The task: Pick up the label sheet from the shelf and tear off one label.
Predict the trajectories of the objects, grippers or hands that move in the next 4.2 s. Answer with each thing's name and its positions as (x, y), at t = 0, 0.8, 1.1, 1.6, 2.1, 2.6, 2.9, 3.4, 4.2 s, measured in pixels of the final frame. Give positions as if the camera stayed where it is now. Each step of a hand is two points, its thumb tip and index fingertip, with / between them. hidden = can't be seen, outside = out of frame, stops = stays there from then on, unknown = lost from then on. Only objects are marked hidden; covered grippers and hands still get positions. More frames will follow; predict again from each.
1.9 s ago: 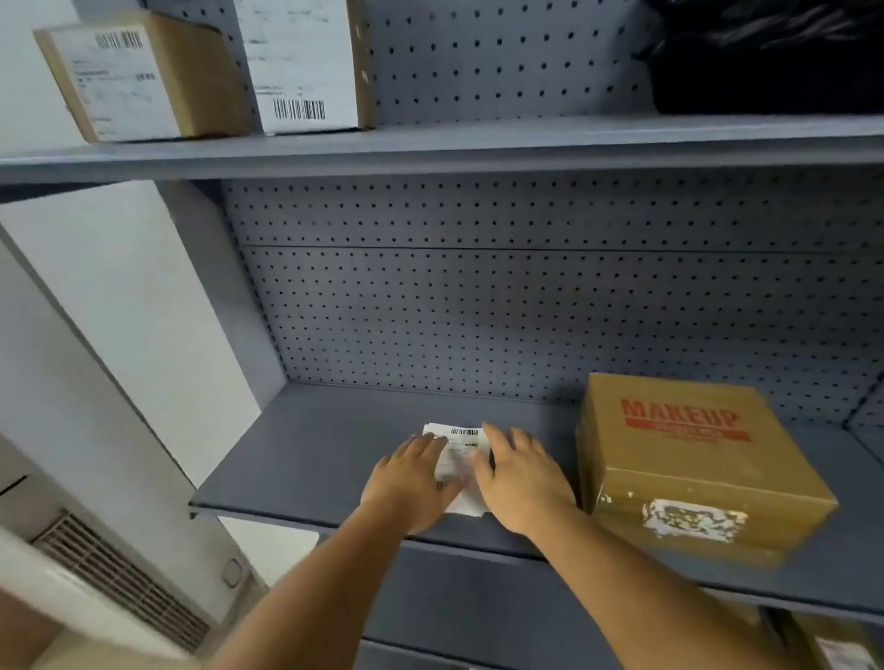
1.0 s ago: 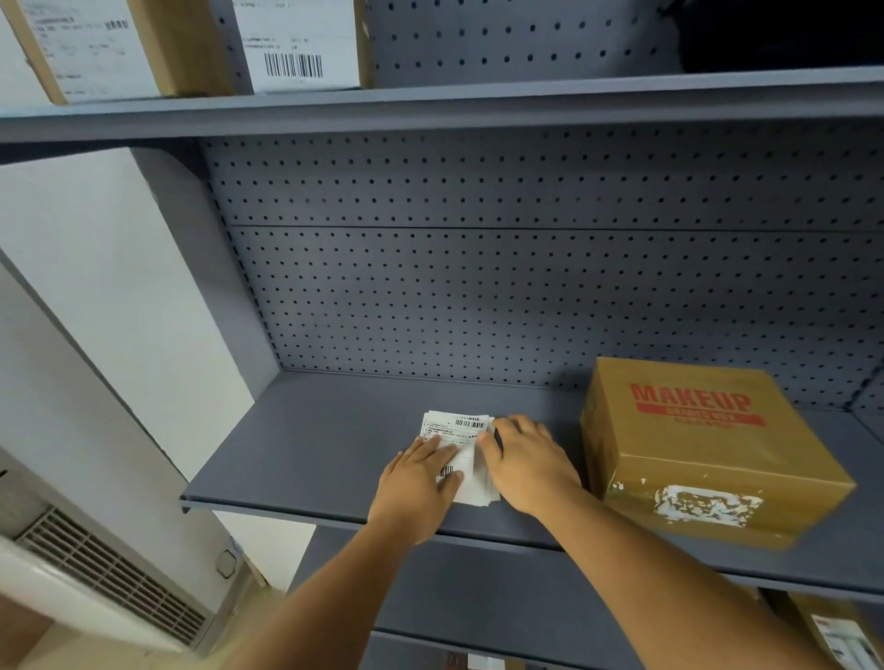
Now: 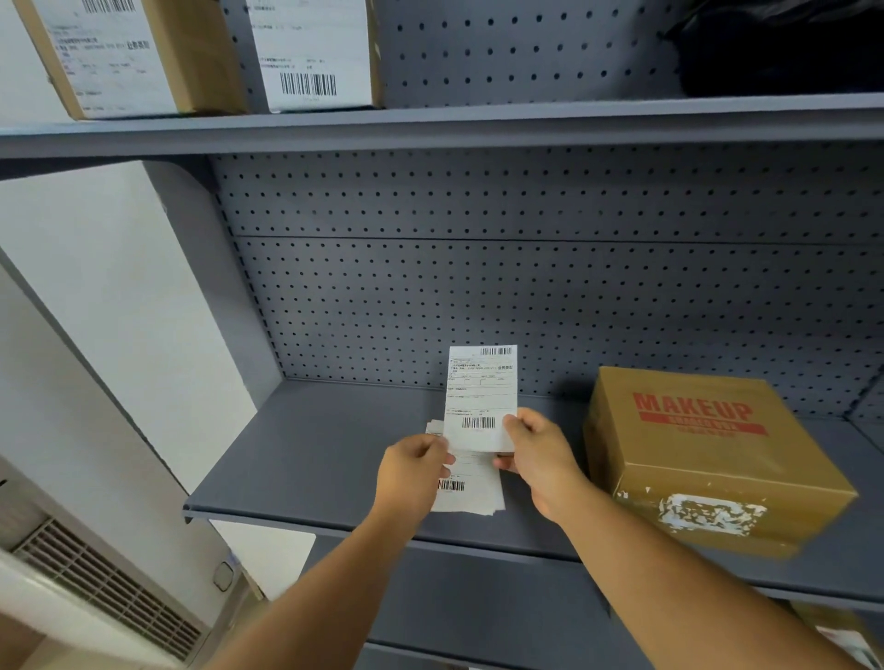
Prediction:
white printed shipping label: (481, 398) (489, 397) (491, 400) (492, 404) (494, 399) (491, 415) (469, 425) (470, 422) (498, 396)
left hand: (435, 440)/(450, 454) (457, 456)/(462, 457) (460, 449)/(468, 453) (464, 453)/(475, 454) (454, 453)/(466, 456) (469, 446)/(481, 447) (467, 448)/(481, 452) (470, 445)/(483, 449) (445, 442)/(455, 449)
right hand: (509, 418)/(494, 416) (502, 424)/(502, 410) (503, 427)/(504, 413) (505, 434)/(503, 423) (507, 426)/(507, 415) (505, 442)/(500, 436) (493, 435)/(482, 437) (488, 430)/(477, 440) (545, 353)/(538, 377)

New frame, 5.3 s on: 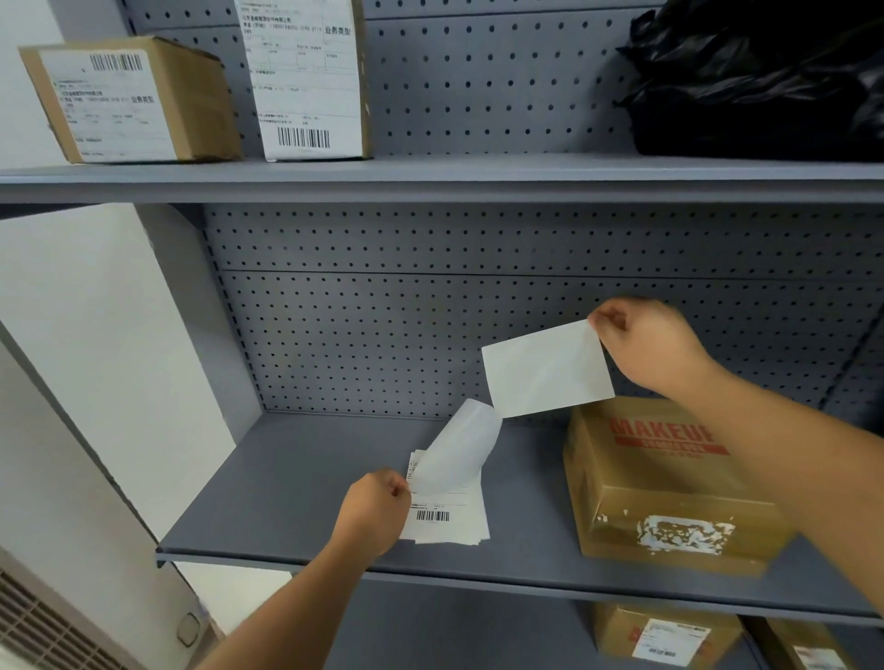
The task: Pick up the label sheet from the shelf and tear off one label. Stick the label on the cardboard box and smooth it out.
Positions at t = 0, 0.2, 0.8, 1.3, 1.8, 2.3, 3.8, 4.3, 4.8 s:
white printed shipping label: (548, 369) (556, 356) (555, 363) (555, 371) (578, 369) (635, 395) (690, 430) (678, 439) (676, 443)
translucent white backing paper: (457, 449) (463, 456) (466, 474) (527, 490) (527, 490) (527, 490) hidden hidden hidden
left hand: (395, 494)/(406, 501) (394, 490)/(399, 501) (414, 486)/(410, 483) (514, 393)/(522, 400) (573, 361)/(581, 368) (612, 395)/(617, 384) (622, 438)/(621, 425) stops
right hand: (596, 313)/(595, 323) (606, 302)/(605, 314) (600, 312)/(590, 324) (603, 323)/(592, 331) (600, 391)/(587, 390) (691, 378)/(679, 394) (730, 435)/(725, 441) (717, 438)/(713, 446) (710, 439)/(711, 450)

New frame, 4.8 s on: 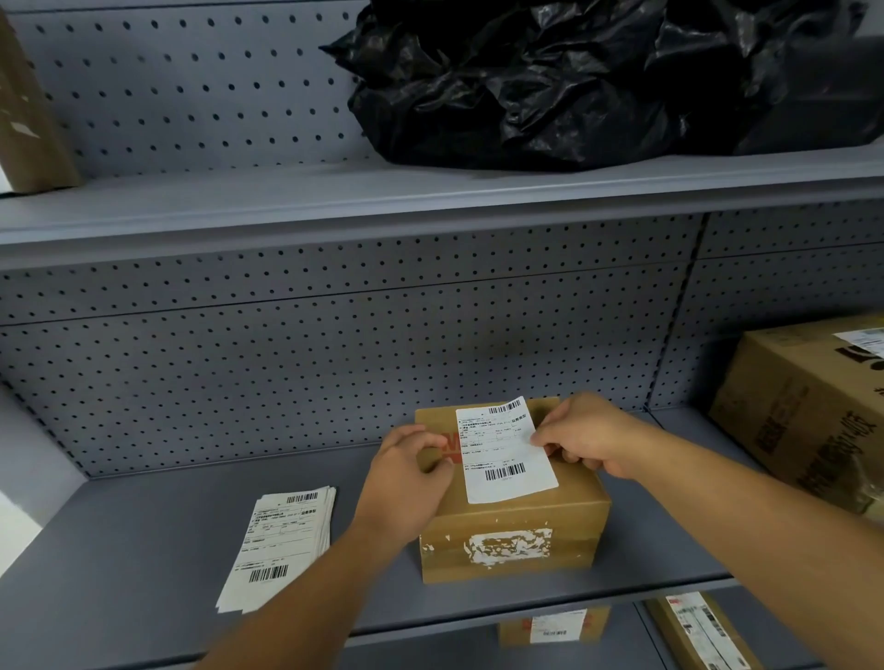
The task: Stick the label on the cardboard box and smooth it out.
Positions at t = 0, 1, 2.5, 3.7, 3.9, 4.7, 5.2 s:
left hand: (447, 456)/(449, 440) (473, 442)/(468, 421) (492, 433)/(500, 418) (470, 453)/(478, 436) (477, 451)/(481, 437) (482, 478)/(484, 455) (506, 508)/(508, 471)
right hand: (534, 441)/(538, 451) (533, 421)/(532, 428) (520, 436)/(495, 433) (545, 453)/(521, 440) (538, 454)/(516, 440) (551, 481)/(528, 463) (543, 501)/(520, 482)

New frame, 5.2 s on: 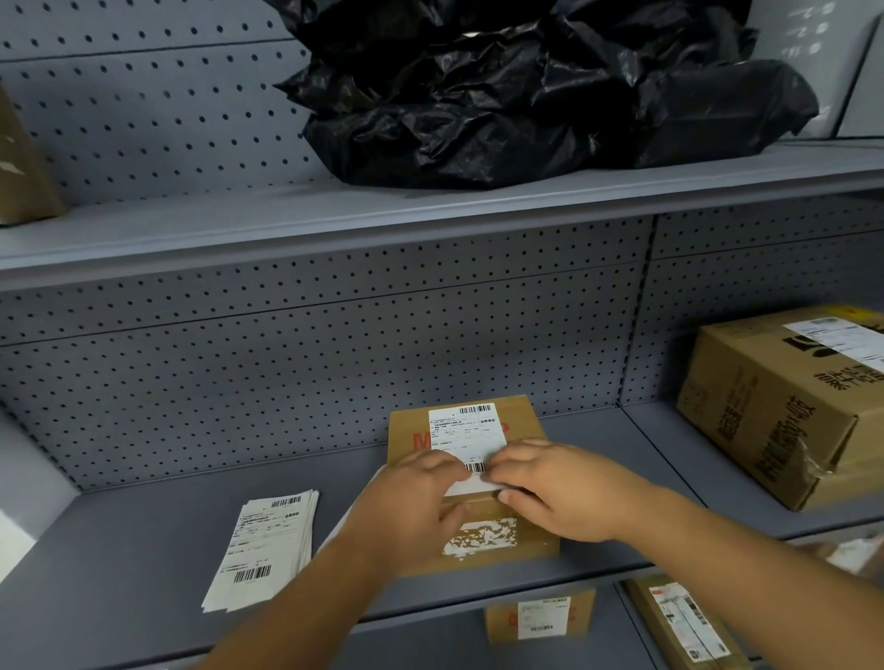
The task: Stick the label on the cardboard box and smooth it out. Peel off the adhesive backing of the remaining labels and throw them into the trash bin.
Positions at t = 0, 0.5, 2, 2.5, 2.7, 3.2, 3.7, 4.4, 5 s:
translucent white backing paper: (351, 512) (351, 512) (351, 512) (351, 512) (345, 513) (332, 505) (281, 509) (201, 521) (169, 595)
left hand: (468, 498)/(472, 464) (455, 507)/(457, 476) (346, 507)/(346, 461) (339, 526)/(327, 487) (356, 528)/(351, 496) (313, 524)/(331, 497) (252, 522)/(284, 503) (219, 534)/(217, 522) (191, 608)/(185, 553)
right hand: (501, 489)/(482, 474) (510, 494)/(492, 474) (407, 474)/(400, 447) (328, 463)/(334, 444) (318, 460)/(324, 442) (319, 452)/(327, 437) (301, 470)/(302, 454) (235, 521)/(236, 527) (206, 579)/(212, 582)

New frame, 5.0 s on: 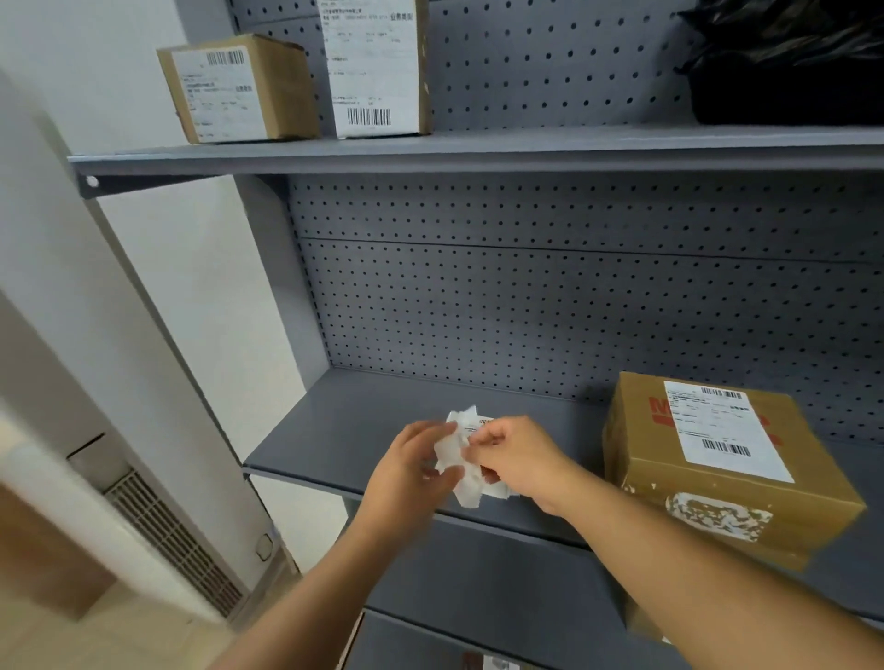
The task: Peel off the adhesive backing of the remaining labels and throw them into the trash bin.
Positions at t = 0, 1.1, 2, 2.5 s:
translucent white backing paper: (463, 450) outside outside hidden
left hand: (460, 468)/(460, 426) outside outside outside
right hand: (468, 453)/(470, 457) outside outside outside

